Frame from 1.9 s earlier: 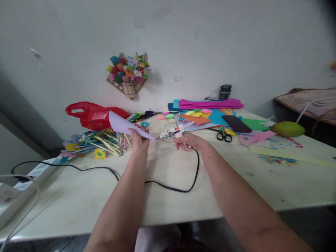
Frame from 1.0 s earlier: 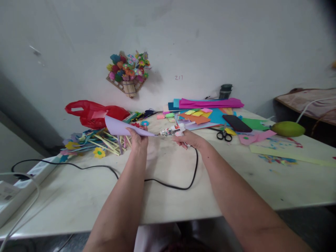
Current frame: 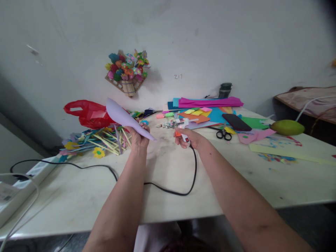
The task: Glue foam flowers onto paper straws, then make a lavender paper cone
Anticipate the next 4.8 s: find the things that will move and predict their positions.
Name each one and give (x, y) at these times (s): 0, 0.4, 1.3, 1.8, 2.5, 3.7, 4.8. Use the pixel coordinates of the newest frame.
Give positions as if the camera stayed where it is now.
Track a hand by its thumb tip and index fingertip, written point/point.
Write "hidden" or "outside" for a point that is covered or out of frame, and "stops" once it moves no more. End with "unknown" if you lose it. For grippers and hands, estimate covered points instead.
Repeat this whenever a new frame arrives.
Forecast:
lavender paper cone: (125, 119) (126, 119) (124, 117) (139, 108) (155, 111) (164, 117) (154, 117)
white hot glue gun: (176, 126) (173, 132) (179, 130) (177, 127) (165, 135) (166, 136) hidden
left hand: (124, 125)/(137, 121) (124, 125)/(138, 121) (126, 124)/(137, 121) (151, 122)/(145, 121) (157, 128)/(148, 125) (157, 125)/(160, 129) (146, 123)/(158, 131)
right hand: (175, 129)/(174, 137) (173, 136)/(173, 144) (178, 136)/(180, 142) (176, 135)/(175, 132) (171, 139)/(169, 133) (164, 122)/(163, 119) (152, 131)/(154, 124)

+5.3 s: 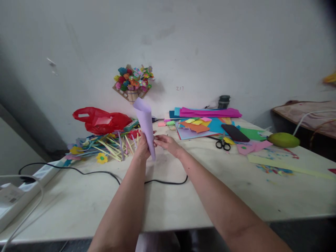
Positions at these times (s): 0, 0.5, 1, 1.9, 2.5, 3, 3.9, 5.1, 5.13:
lavender paper cone: (146, 125) (142, 122) (143, 123) (141, 126) (145, 127) (147, 122) (156, 132) (155, 128) (155, 128)
left hand: (140, 130)/(155, 132) (139, 130)/(153, 129) (144, 130)/(152, 132) (144, 128)/(149, 129) (145, 128)/(149, 126) (164, 134)/(158, 128) (171, 137)/(165, 132) (154, 132)/(161, 138) (154, 132)/(161, 138)
right hand: (155, 141)/(154, 138) (154, 148)/(154, 137) (154, 148)/(155, 146) (156, 145)/(156, 145) (157, 143)/(158, 143) (162, 139)/(163, 136) (168, 138)/(164, 134) (155, 154)/(155, 150) (154, 154)/(154, 150)

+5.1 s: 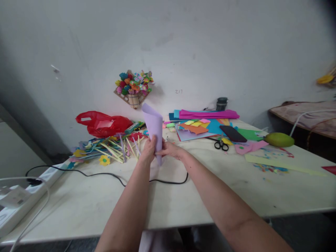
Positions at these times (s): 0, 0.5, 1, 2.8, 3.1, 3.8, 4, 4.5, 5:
lavender paper cone: (155, 130) (154, 131) (159, 136) (162, 137) (164, 135) (161, 126) (160, 133) (165, 136) (164, 137)
right hand: (156, 155)/(155, 152) (154, 155)/(155, 153) (168, 133)/(165, 141) (167, 132)/(171, 139) (169, 130)/(173, 137) (172, 127)/(170, 133) (172, 128)/(170, 132) (170, 130)/(172, 136) (174, 129)/(174, 135)

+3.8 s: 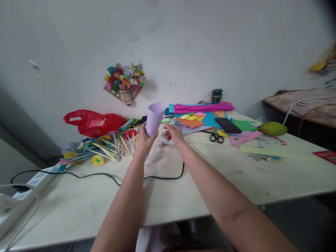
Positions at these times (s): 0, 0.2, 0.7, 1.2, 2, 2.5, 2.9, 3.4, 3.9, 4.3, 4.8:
lavender paper cone: (154, 122) (153, 129) (158, 132) (158, 133) (167, 133) (170, 132) (167, 134) (161, 127) (159, 118) (155, 127) (161, 130)
black-handled scissors: (215, 137) (215, 137) (215, 137) (215, 137) (215, 137) (212, 136) (210, 135) (210, 133) (196, 125) (185, 134) (180, 127)
left hand: (158, 133)/(148, 123) (155, 132)/(155, 129) (160, 134)/(165, 131) (156, 132)/(162, 134) (166, 131)/(172, 134) (167, 128)/(176, 132) (166, 130)/(171, 132) (163, 127)/(162, 126) (156, 128)/(152, 123) (153, 131)/(153, 123) (158, 135)/(160, 125)
right hand: (166, 122)/(164, 129) (165, 123)/(164, 128) (164, 126)/(166, 132) (167, 124)/(168, 131) (188, 130)/(188, 132) (215, 136)/(216, 133) (214, 135)/(214, 133) (212, 133)/(213, 130) (192, 126)/(193, 123) (181, 135)/(182, 132) (171, 127)/(177, 125)

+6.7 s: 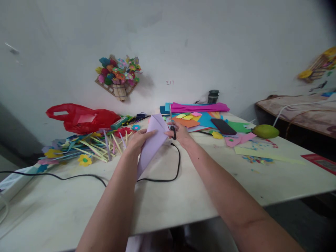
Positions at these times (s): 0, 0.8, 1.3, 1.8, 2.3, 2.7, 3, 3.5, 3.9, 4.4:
lavender paper cone: (153, 141) (150, 141) (143, 137) (144, 138) stops
black-handled scissors: (172, 127) (175, 125) (178, 137) (175, 140) (171, 140) stops
left hand: (157, 132)/(156, 132) (155, 137)/(154, 136) (147, 136)/(146, 135) (147, 139)/(147, 136) stops
right hand: (165, 132)/(168, 124) (167, 128)/(170, 125) (175, 138)/(178, 142) (174, 145)/(177, 148) (171, 146)/(173, 147) (168, 146)/(172, 148) stops

